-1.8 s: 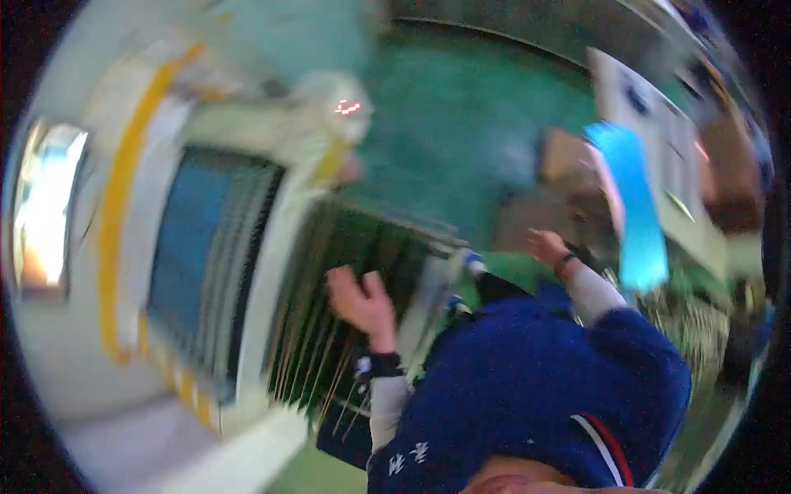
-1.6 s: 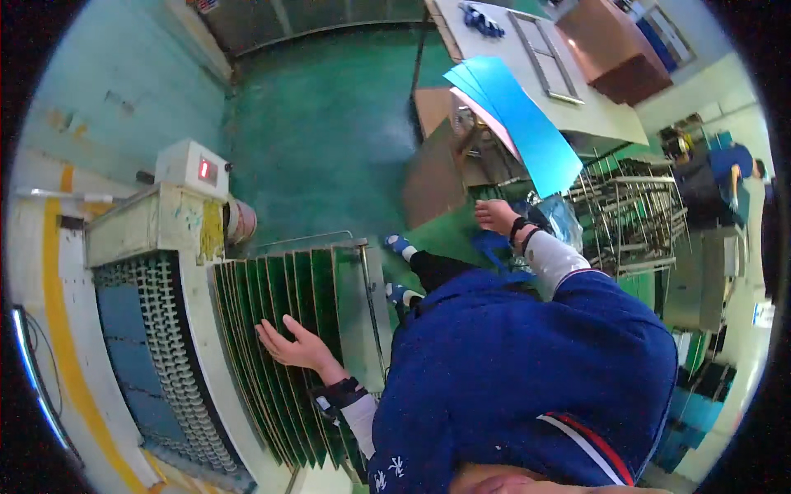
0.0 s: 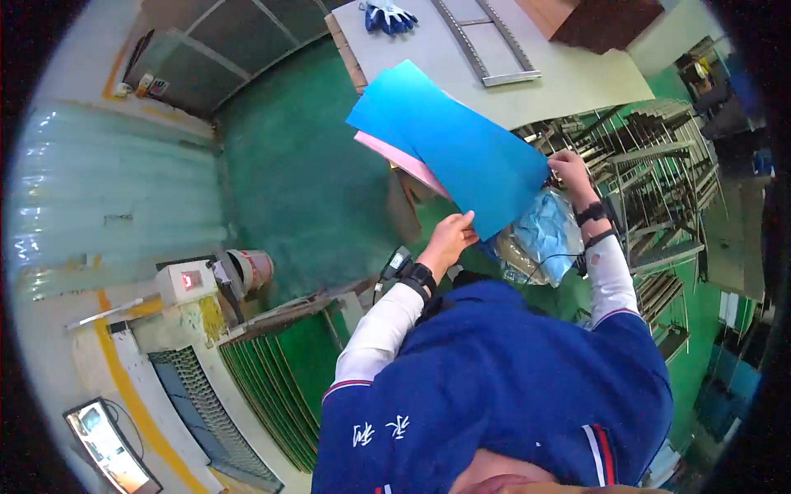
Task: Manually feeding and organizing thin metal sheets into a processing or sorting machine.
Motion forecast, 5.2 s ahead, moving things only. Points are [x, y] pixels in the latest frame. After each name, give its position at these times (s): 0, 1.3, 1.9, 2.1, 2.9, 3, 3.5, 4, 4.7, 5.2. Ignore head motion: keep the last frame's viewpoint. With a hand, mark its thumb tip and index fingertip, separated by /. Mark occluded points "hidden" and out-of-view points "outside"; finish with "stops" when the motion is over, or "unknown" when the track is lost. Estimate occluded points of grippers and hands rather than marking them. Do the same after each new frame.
blue metal sheet: [462, 149] [435, 169] [439, 165] [440, 158] [445, 146] [443, 147] [448, 147] [448, 147] [439, 124] [267, 165]
blue metal sheet: hidden [436, 206] [443, 195] [452, 190] [493, 167] [488, 169] [473, 173] [466, 178] hidden hidden
blue metal sheet: hidden [491, 164] [492, 168] [492, 163] [526, 168] [521, 169] [511, 177] [512, 183] hidden hidden
left hand: [470, 213]/[472, 216] [435, 239]/[430, 226] [445, 234]/[443, 222] [454, 228]/[455, 217] [474, 206]/[470, 190] [472, 202]/[467, 187] [461, 200]/[458, 190] [466, 204]/[464, 191] [472, 191]/[463, 161] [351, 272]/[335, 245]
right hand: [549, 163]/[549, 162] [540, 172]/[544, 164] [539, 176]/[545, 173] [539, 174]/[544, 171] [553, 171]/[540, 168] [550, 175]/[536, 171] [539, 188]/[528, 169] [538, 175]/[538, 178] [553, 167]/[542, 152] [446, 145]/[422, 122]

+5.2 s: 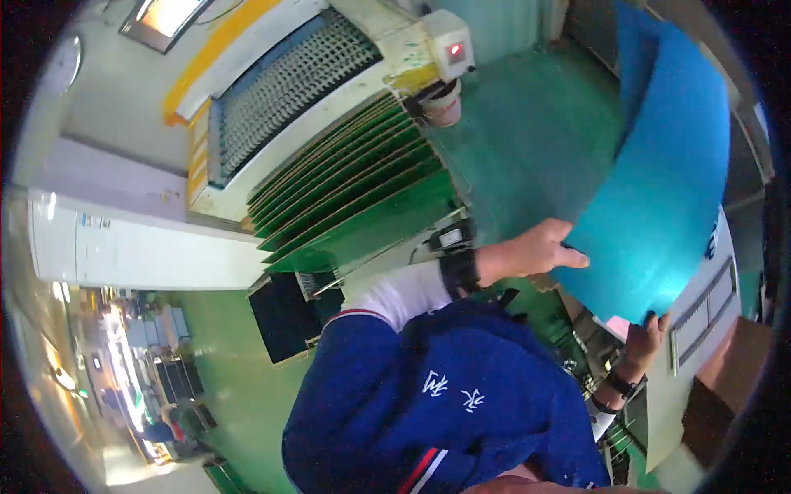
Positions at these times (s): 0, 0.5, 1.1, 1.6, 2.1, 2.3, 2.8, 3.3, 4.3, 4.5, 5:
blue metal sheet: [661, 185] [301, 107] [220, 150] [242, 123] [232, 135] [230, 136] [235, 133] [226, 118] stops
blue metal sheet: hidden [313, 101] [234, 135] [252, 107] [251, 98] [251, 98] [251, 98] [251, 98] [251, 98] [251, 98] [258, 87]
blue metal sheet: hidden [368, 94] [310, 111] [318, 109] [325, 104] [330, 97] [332, 93] [319, 88] [283, 89] [281, 99] [319, 70]
blue metal sheet: hidden hidden [280, 114] [291, 112] [301, 106] [306, 99] [312, 91] [298, 84] [316, 55] [303, 51] [303, 51]
left hand: [583, 267]/[595, 244] [333, 189]/[336, 172] [262, 190]/[261, 181] [269, 152]/[275, 149] [247, 162]/[252, 163] [246, 165]/[251, 174] [248, 174]/[243, 187] [330, 140]/[338, 145] [287, 137]/[290, 134] [281, 137]/[284, 135] [302, 108]/[300, 109]
right hand: [655, 318]/[663, 292] [469, 176]/[463, 169] [400, 155]/[397, 147] [405, 153]/[403, 149] [413, 144]/[413, 142] [417, 136]/[417, 135] [414, 132]/[415, 131] [396, 136]/[391, 123] [384, 83]/[382, 76] [384, 86]/[393, 76] [366, 96]/[374, 90]

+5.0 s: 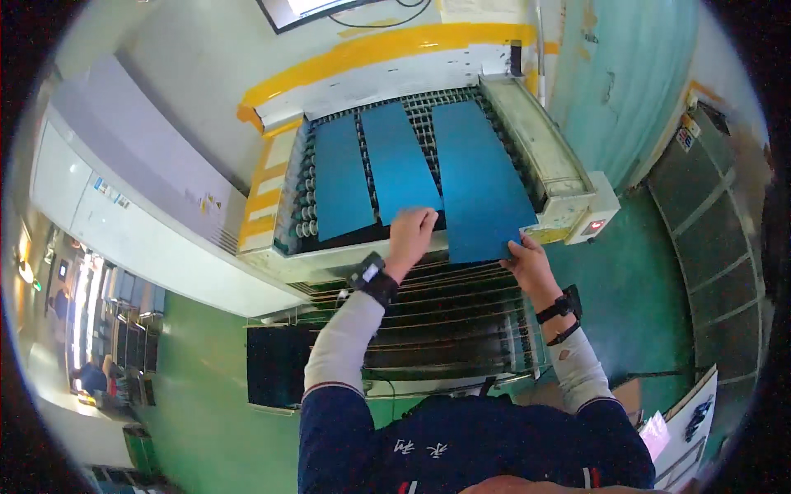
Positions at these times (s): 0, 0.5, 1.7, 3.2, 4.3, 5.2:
blue metal sheet: [342, 177] [331, 177] [325, 178] [324, 167] [327, 160] [328, 157]
blue metal sheet: [399, 161] [387, 167] [380, 169] [379, 158] [378, 155] [377, 149]
blue metal sheet: [480, 185] [456, 169] [431, 131] stops
blue metal sheet: [489, 164] [489, 164] [486, 145] [478, 140] [475, 134] [476, 127]
left hand: [437, 217]/[431, 213] [390, 230]/[376, 205] [380, 234]/[367, 210] [381, 218]/[368, 196] [363, 201]/[346, 183] [380, 200]/[370, 181]
right hand: [511, 242]/[514, 230] [493, 211]/[498, 202] [484, 203]/[486, 182] [476, 191]/[480, 172] [472, 188]/[475, 168] [480, 202]/[483, 187]

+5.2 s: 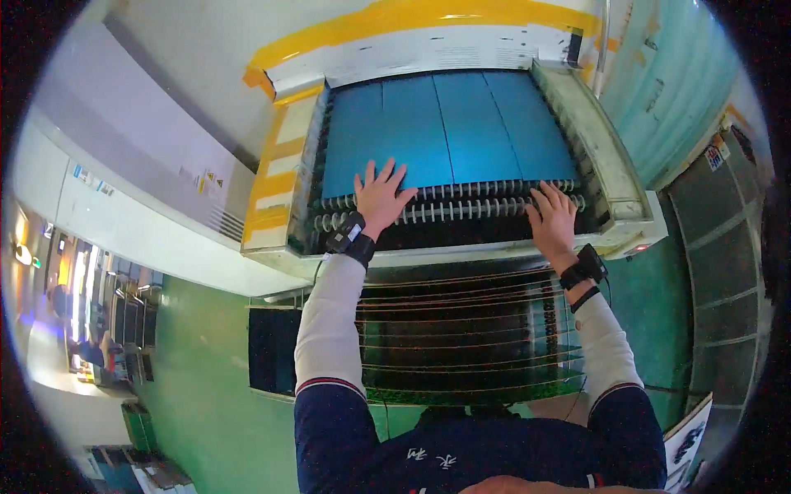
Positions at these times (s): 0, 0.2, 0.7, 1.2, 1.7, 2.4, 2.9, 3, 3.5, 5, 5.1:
blue metal sheet: [352, 136] [352, 136] [354, 132] [371, 123] [371, 123] [371, 123] [371, 123] [371, 123] [371, 123] hidden hidden
blue metal sheet: [414, 130] [416, 128] [411, 125] [414, 124] [433, 126] [471, 131] [471, 131] [471, 131] [471, 131] hidden hidden
copper sheet: hidden hidden hidden hidden hidden hidden [596, 429] [596, 429] [596, 429] [570, 423] [570, 422]
left hand: [414, 192]/[402, 167] [416, 188]/[404, 164] [393, 183]/[373, 160] [418, 184]/[405, 158] unknown
right hand: [532, 208]/[537, 190] [532, 209]/[537, 192] [532, 209]/[537, 192] [531, 209]/[536, 194] [530, 209]/[537, 194] [522, 218]/[534, 199] [506, 313]/[528, 284] [506, 347]/[527, 319] [507, 352]/[527, 326] [586, 430]/[592, 432] [587, 429]/[593, 429]

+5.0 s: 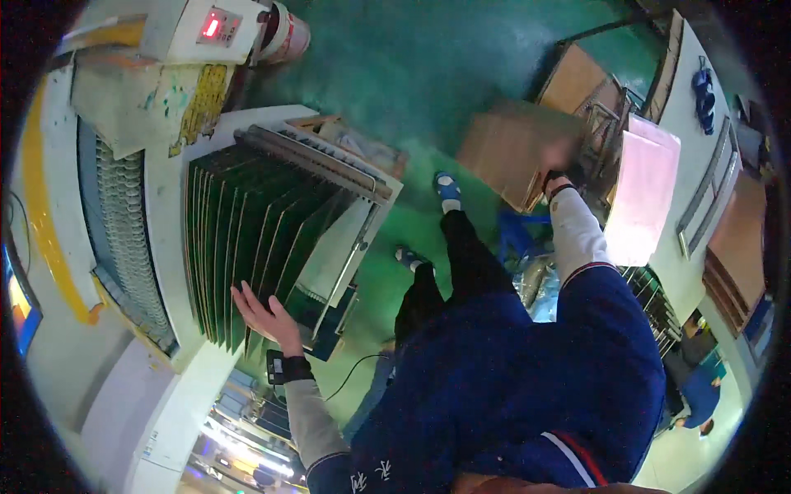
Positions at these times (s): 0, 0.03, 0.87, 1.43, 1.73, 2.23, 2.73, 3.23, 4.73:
copper sheet: [517, 151] [515, 150] [507, 103] outside [109, 81] [167, 262] [160, 277] [136, 216] [124, 248]
left hand: [269, 295]/[243, 282] [269, 296]/[243, 284] [284, 283]/[250, 280] [283, 249]/[251, 246] [282, 247]/[251, 246] [282, 249]/[249, 248] [290, 264]/[258, 259] stops
right hand: [543, 143]/[553, 137] [542, 140]/[551, 134] [525, 108]/[525, 94] outside [271, 2]/outside [169, 169]/[162, 144] [139, 203]/[148, 195] [129, 130]/[129, 116] [157, 221]/[142, 211]

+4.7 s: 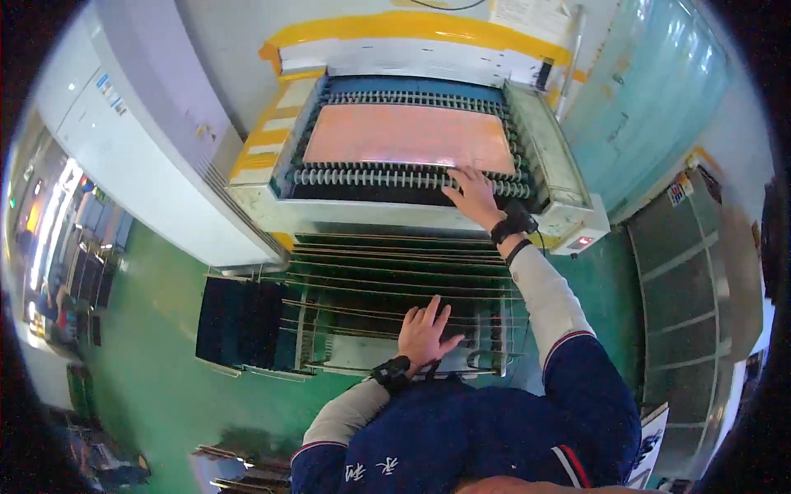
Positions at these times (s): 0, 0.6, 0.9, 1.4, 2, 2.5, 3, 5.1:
copper sheet: [410, 137] [441, 133] stops
copper sheet: hidden [511, 423] [511, 423] [511, 423] [511, 423] [512, 421] [520, 421] [597, 223]
left hand: [461, 338]/[449, 308] [455, 340]/[445, 311] [451, 336]/[448, 305] [434, 328]/[435, 297] [435, 328]/[439, 301] [431, 327]/[437, 299] [427, 326]/[436, 299] [450, 336]/[443, 304]
right hand: [448, 190]/[454, 170] [570, 300]/[566, 298] [547, 396]/[545, 395] [492, 444]/[492, 445] [489, 451]/[486, 450] [489, 450]/[486, 451] [492, 446]/[492, 446] [627, 363]/[625, 346]

